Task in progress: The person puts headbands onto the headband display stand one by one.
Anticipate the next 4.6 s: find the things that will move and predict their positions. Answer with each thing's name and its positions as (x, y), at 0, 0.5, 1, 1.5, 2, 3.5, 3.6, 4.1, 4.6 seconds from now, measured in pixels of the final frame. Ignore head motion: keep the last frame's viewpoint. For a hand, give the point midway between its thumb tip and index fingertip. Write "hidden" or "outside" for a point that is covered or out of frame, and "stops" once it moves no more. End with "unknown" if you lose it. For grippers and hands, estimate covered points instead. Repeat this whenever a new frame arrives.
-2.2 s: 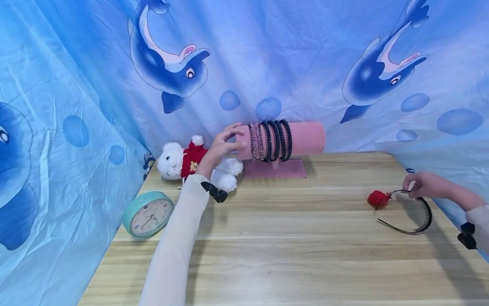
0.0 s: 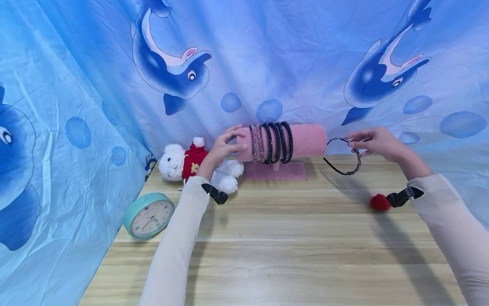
pink beaded black headband: (343, 156) (336, 149) (332, 144) (330, 142) (328, 141) (323, 140) stops
right hand: (345, 141) (336, 134) (328, 128) (323, 127) (322, 127) (319, 133) (319, 132) (319, 131) (318, 138)

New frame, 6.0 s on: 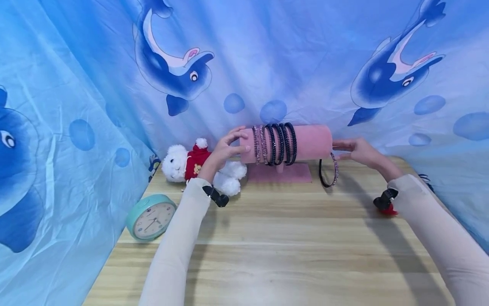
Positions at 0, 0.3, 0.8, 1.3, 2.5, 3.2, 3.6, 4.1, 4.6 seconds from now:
pink beaded black headband: (329, 170) (328, 170) (328, 172) (329, 172) (339, 156) (347, 150) (339, 141) (332, 142) (328, 142)
right hand: (331, 151) (331, 154) (329, 161) (328, 160) (340, 160) (343, 137) (333, 128) (327, 128) (326, 138)

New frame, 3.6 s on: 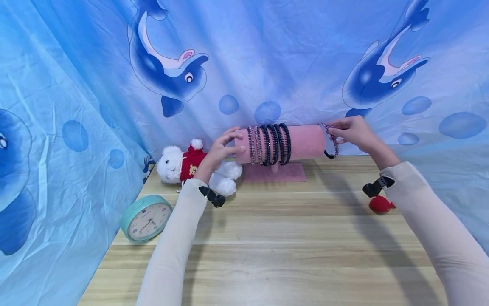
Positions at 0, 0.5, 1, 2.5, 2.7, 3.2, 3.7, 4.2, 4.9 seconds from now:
pink beaded black headband: (332, 141) (325, 142) (321, 142) (319, 142) (318, 142) (317, 141) (316, 141) (315, 142) (305, 142)
right hand: (326, 128) (320, 128) (319, 138) (313, 134) (311, 134) (314, 139) (312, 139) (310, 139) (301, 138)

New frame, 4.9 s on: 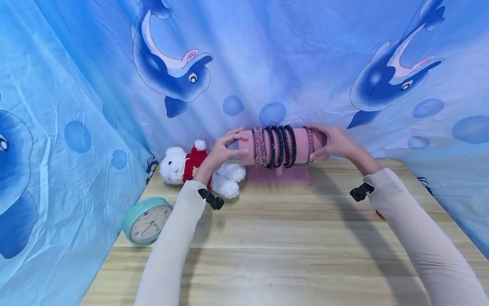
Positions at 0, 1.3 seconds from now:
pink beaded black headband: (311, 144) (298, 145)
right hand: (307, 141) (293, 142)

